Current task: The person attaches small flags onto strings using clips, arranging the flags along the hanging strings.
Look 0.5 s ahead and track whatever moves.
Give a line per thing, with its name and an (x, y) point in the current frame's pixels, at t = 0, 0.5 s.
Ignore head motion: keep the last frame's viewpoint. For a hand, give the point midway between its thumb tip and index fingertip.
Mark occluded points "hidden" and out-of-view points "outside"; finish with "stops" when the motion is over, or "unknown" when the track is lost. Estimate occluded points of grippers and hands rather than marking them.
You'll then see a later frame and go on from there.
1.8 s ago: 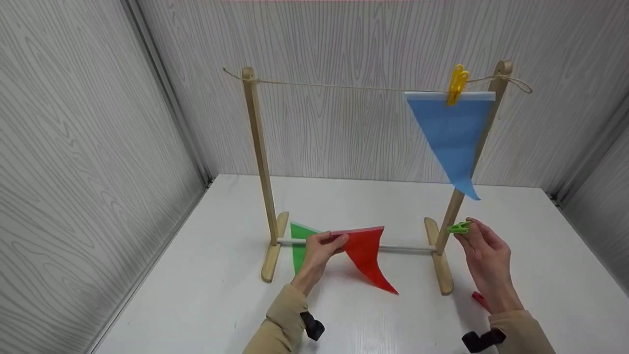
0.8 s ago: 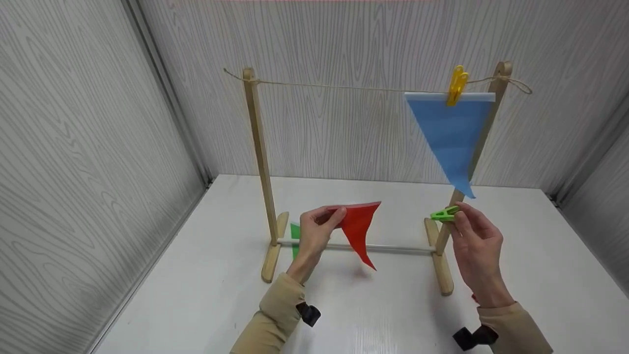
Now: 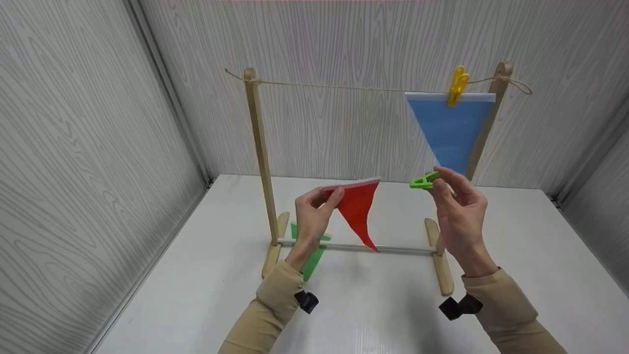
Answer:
red triangular flag: (356, 203) (354, 185)
green clothespin: (424, 182) (409, 152)
left hand: (338, 184) (334, 164)
right hand: (431, 172) (415, 141)

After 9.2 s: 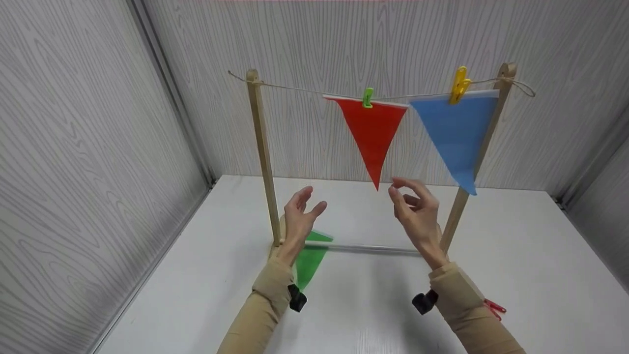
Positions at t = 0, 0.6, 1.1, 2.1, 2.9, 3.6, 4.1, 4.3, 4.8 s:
green triangular flag: (311, 254) (311, 254) (311, 254) (311, 254) (313, 251) (319, 262) (328, 267) (335, 271) (343, 273)
left hand: (314, 190) (312, 215) (311, 233) (308, 253) (308, 256) (311, 260) (319, 265) (327, 266) (337, 268)
right hand: (387, 182) (376, 218) (371, 236) (367, 247) (366, 249) (367, 250) (363, 252) stops

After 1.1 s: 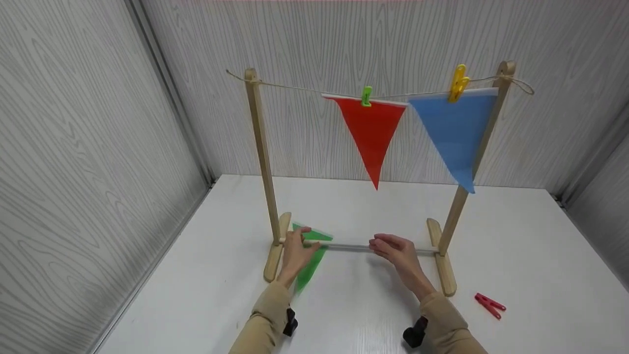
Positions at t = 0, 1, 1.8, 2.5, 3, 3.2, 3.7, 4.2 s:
green triangular flag: (313, 253) (313, 253) (312, 251) (319, 261) (328, 266) (334, 270) (343, 272) (344, 272)
left hand: (311, 232) (308, 252) (307, 255) (311, 259) (319, 264) (327, 265) (337, 267) (338, 267)
right hand: (371, 234) (367, 245) (366, 248) (367, 248) (363, 251) stops

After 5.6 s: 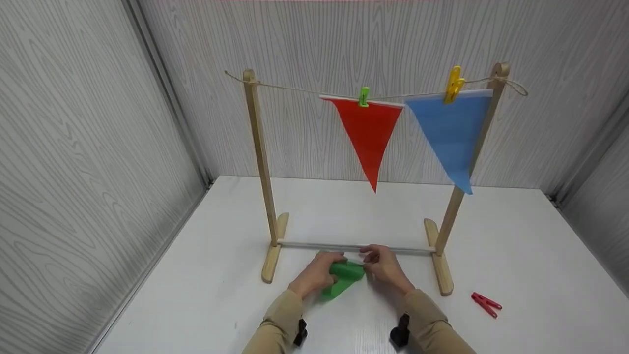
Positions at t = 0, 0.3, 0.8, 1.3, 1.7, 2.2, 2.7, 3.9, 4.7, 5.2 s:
green triangular flag: (344, 274) (344, 276) (348, 279) (356, 282) (359, 282) (359, 283) (358, 283) (358, 275) stops
left hand: (337, 264) (337, 260) (332, 252) (328, 248) (328, 254) (328, 255) (329, 254) (323, 254) stops
right hand: (358, 254) (360, 253) (363, 248) (364, 245) (365, 244) (368, 246) (383, 250) (468, 270) (477, 288) (476, 292)

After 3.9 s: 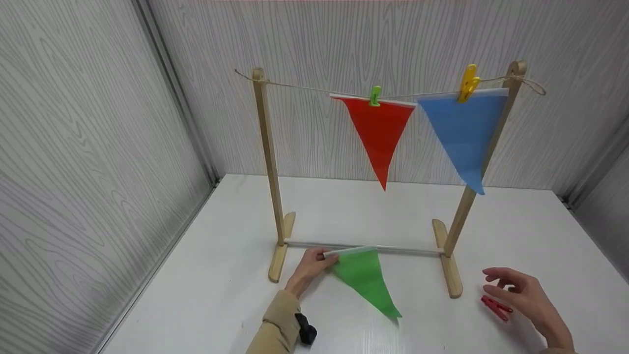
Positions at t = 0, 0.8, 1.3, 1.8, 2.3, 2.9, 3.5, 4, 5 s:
green triangular flag: (366, 275) (366, 275) (366, 275) (366, 275) (366, 276) (366, 276) (365, 275) (365, 275) (350, 247)
red clothespin: (496, 307) (494, 305) (494, 303) (493, 298) (494, 289) (486, 274) (468, 259) (461, 253) (434, 232)
left hand: (330, 254) (330, 255) (331, 254) (333, 253) (332, 254) (333, 253) (331, 254) (331, 254) (319, 228)
right hand: (478, 272) (487, 291) (486, 295) (486, 292) (486, 283) (477, 266) (463, 248) (458, 244) (442, 225)

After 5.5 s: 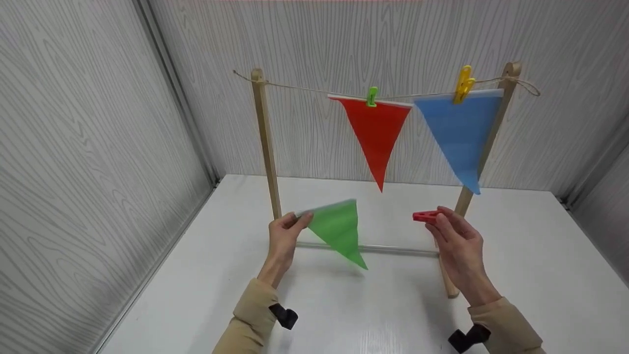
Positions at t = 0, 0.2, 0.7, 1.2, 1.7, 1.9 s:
green triangular flag: (338, 228) (334, 222) (319, 200) (312, 187) (308, 167) (306, 159)
red clothespin: (427, 216) (422, 210) (409, 192) (392, 166) (376, 140) (364, 131)
left hand: (308, 211) (301, 201) (284, 182) (277, 163) (271, 141) (269, 134)
right hand: (436, 209) (431, 202) (420, 183) (401, 159) (383, 130) (369, 123)

